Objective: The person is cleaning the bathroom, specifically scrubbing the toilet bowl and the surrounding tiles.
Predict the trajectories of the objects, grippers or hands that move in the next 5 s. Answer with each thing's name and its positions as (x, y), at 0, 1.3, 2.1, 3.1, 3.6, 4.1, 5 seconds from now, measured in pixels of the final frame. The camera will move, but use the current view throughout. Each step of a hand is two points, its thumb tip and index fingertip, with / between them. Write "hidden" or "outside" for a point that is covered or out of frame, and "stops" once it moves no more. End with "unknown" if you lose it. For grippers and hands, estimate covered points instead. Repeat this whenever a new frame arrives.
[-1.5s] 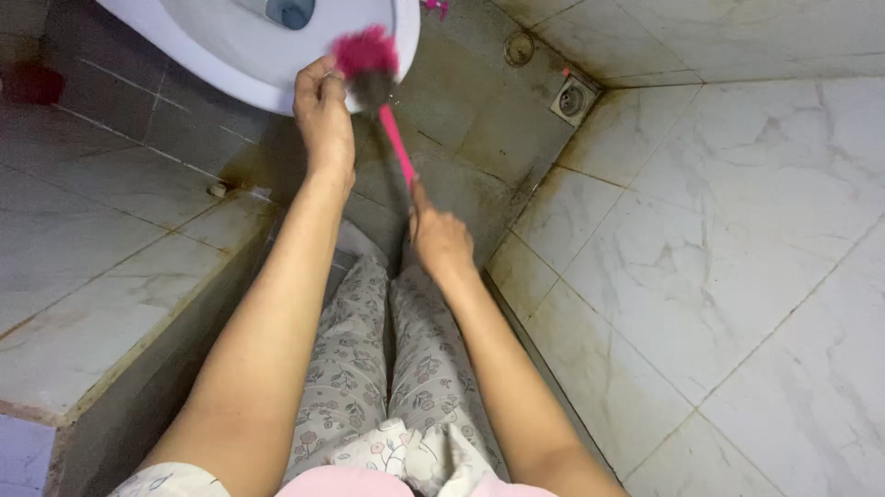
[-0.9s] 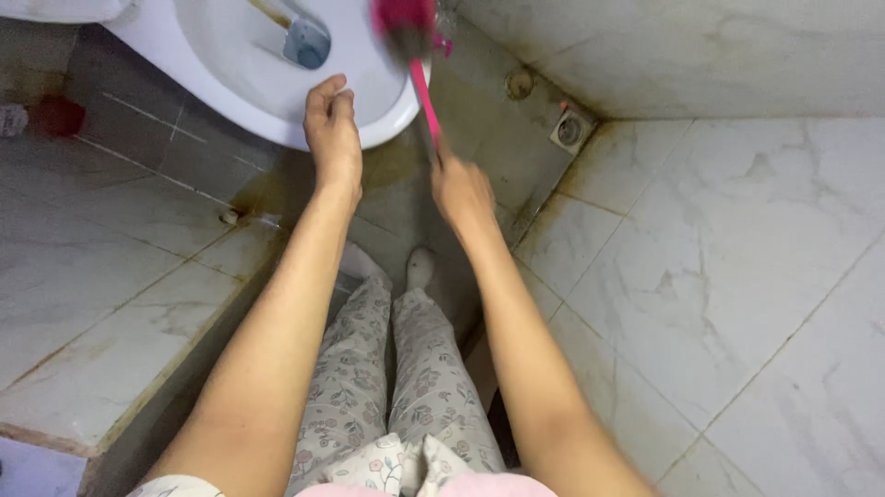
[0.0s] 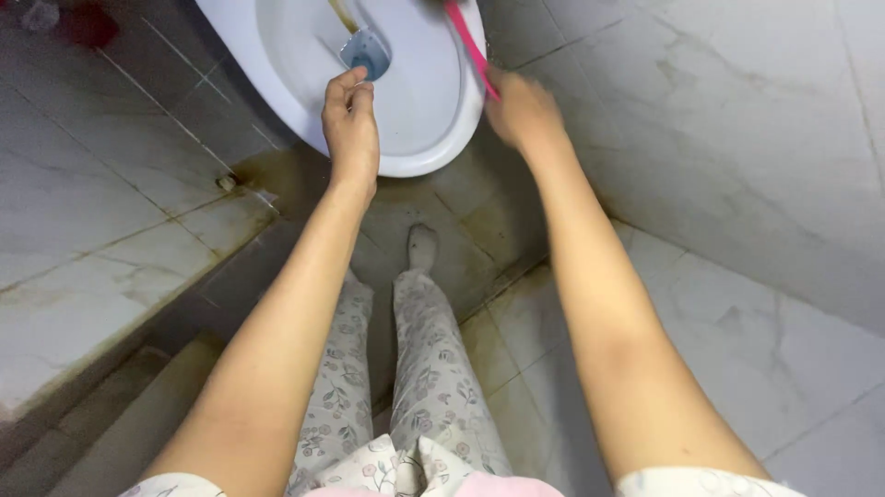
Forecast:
pink toilet brush: (458, 19) (461, 3) outside outside outside (478, 29) outside
left hand: (363, 85)/(364, 70) (348, 74)/(348, 58) (352, 71)/(352, 55) (351, 71)/(349, 56) (344, 71)/(345, 54) (338, 80)/(337, 62) (335, 90)/(333, 71)
right hand: (494, 98)/(486, 62) (496, 88)/(499, 49) (423, 48)/(427, 11) (411, 12)/outside (432, 62)/(434, 27) (489, 101)/(499, 73) (454, 2)/outside

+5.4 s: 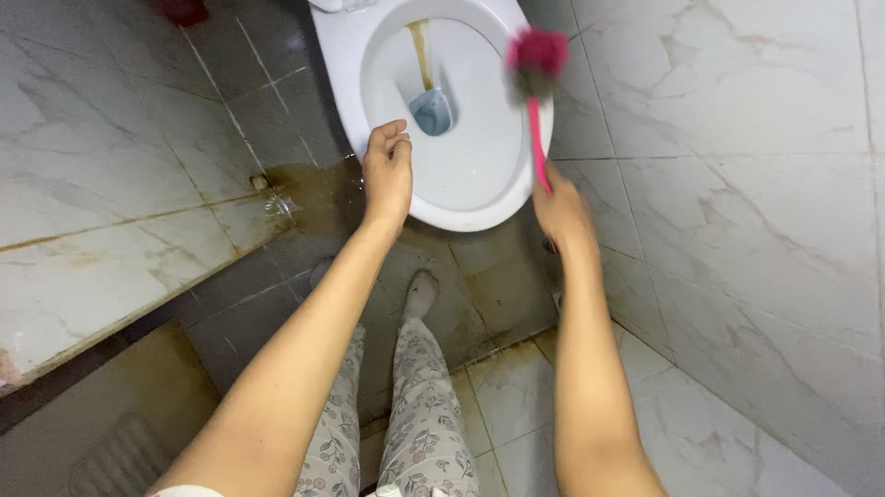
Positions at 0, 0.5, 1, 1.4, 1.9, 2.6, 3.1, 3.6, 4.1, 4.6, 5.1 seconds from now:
pink toilet brush: (534, 115) (484, 43) (459, 152) (495, 206) (383, 139) (399, 104) (473, 202) (444, 188) (481, 186) (479, 193) (461, 206)
left hand: (403, 140)/(402, 124) (397, 145)/(398, 130) (384, 161)/(385, 145) (372, 160)/(374, 145) (362, 147)/(363, 134) (354, 146)/(355, 131) (360, 147)/(360, 133) (369, 142)/(369, 130) (377, 143)/(378, 130) stops
right hand: (534, 182)/(546, 160) (497, 108)/(503, 79) (491, 194)/(499, 165) (531, 246)/(532, 230) (400, 180)/(402, 178) (407, 139)/(404, 127) (514, 243)/(512, 233) (495, 214)/(490, 205) (557, 186)/(533, 188) (562, 190)/(548, 193) (521, 226)/(509, 226)

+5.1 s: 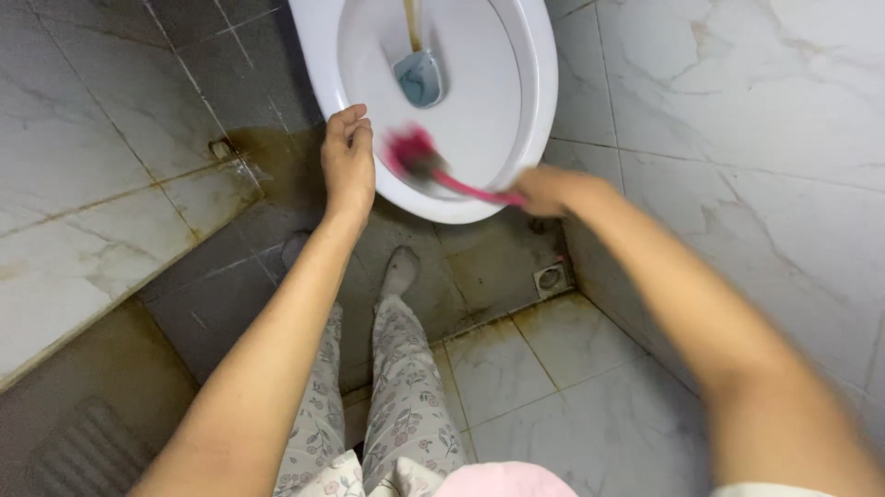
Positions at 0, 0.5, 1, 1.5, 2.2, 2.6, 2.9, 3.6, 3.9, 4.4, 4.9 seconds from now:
pink toilet brush: (454, 184) (456, 178) (497, 179) (529, 163) (429, 148) (435, 176) (378, 115) (455, 191) (448, 156) (483, 148) (456, 95)
right hand: (518, 203)/(505, 202) (471, 196)/(484, 197) (531, 184)/(534, 184) (575, 162)/(579, 155) (500, 166)/(479, 157) (495, 195)/(468, 175) (405, 171)/(406, 137) (503, 223)/(496, 208) (479, 176)/(481, 159) (513, 204)/(505, 182) (476, 174)/(480, 135)

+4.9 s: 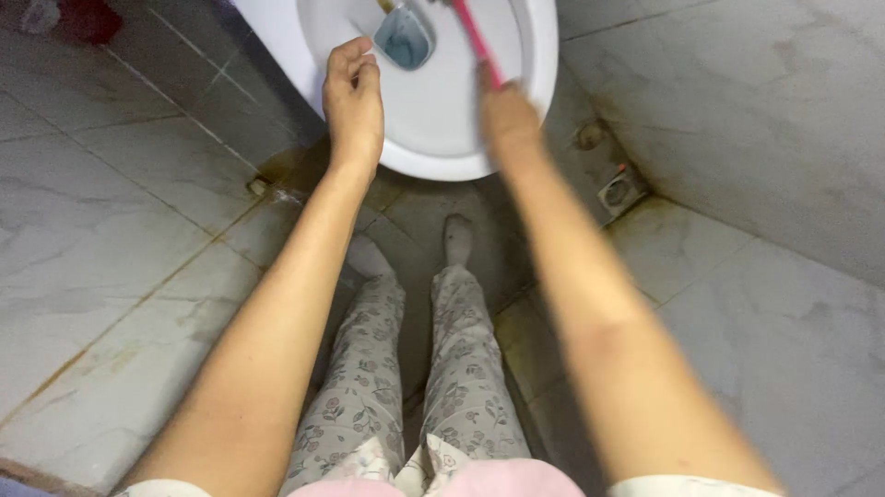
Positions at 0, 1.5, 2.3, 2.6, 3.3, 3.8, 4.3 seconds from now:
pink toilet brush: (463, 17) (404, 99) (344, 64) (368, 48) (344, 70) (365, 51) (362, 31)
left hand: (368, 61)/(367, 41) (342, 83)/(339, 62) (324, 89)/(318, 65) (301, 96)/(295, 72) (298, 99)/(291, 75) (305, 103)/(299, 79) (309, 102)/(307, 82)
right hand: (498, 107)/(498, 59) (465, 162)/(439, 127) (340, 115)/(348, 62) (354, 93)/(366, 43) (377, 138)/(356, 86) (376, 127)/(380, 72) (402, 92)/(395, 60)

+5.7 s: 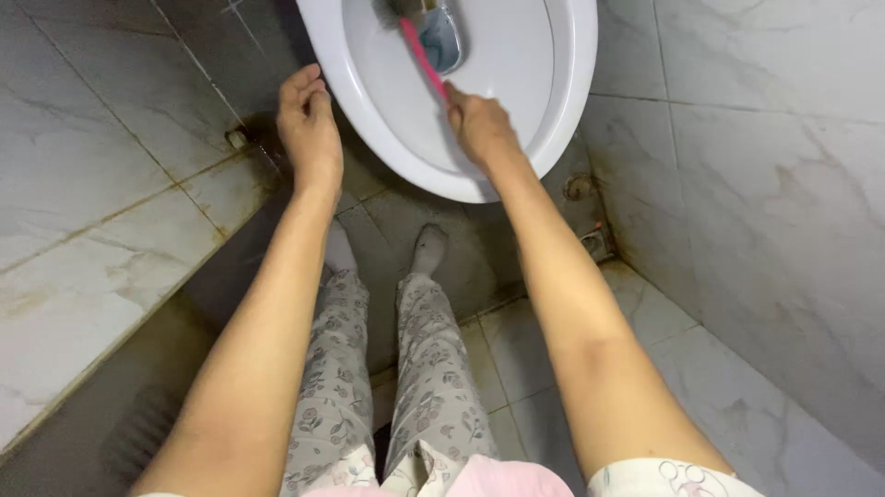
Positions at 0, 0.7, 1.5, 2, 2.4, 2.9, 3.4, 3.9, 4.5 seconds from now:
pink toilet brush: (416, 43) (447, 157) (436, 105) (464, 141) (449, 137) (412, 80) (395, 73) (366, 24) (380, 28)
left hand: (317, 90)/(316, 67) (331, 77)/(329, 57) (339, 85)/(336, 61) (326, 87)/(325, 65) (329, 95)/(326, 70) (324, 91)/(322, 68) (322, 103)/(321, 80) (289, 97)/(288, 75) (295, 95)/(292, 73)
right hand: (449, 112)/(441, 85) (515, 176)/(501, 162) (495, 131)/(479, 116) (522, 152)/(510, 143) (521, 153)/(509, 139) (471, 114)/(460, 103) (441, 115)/(435, 93) (371, 13)/(356, 42) (393, 37)/(377, 40)

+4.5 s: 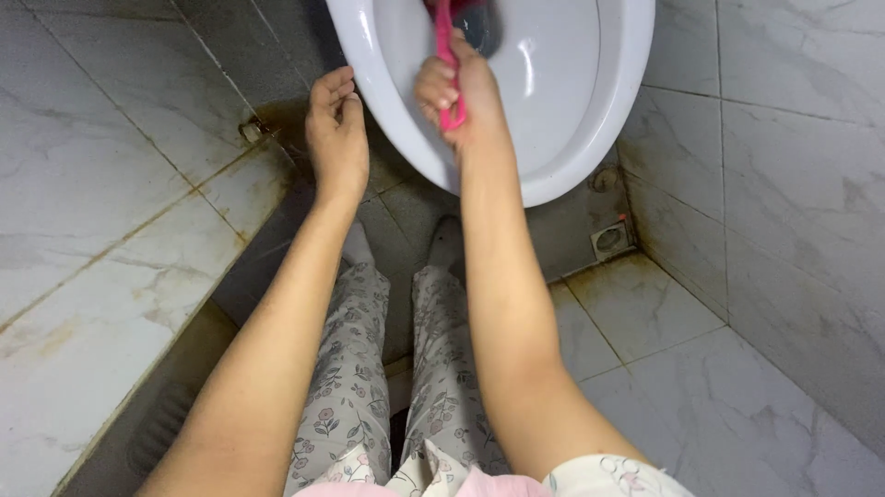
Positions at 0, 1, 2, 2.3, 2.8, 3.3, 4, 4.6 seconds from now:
pink toilet brush: (444, 30) (440, 26) (491, 20) (475, 41) (491, 55) (479, 48) (460, 71) (486, 33)
right hand: (456, 40)/(440, 42) (427, 14)/(421, 37) (534, 16)/(532, 11) (500, 45)/(500, 42) (513, 77)/(517, 81) (514, 80)/(515, 72) (466, 120)/(468, 88) (506, 104)/(503, 60)

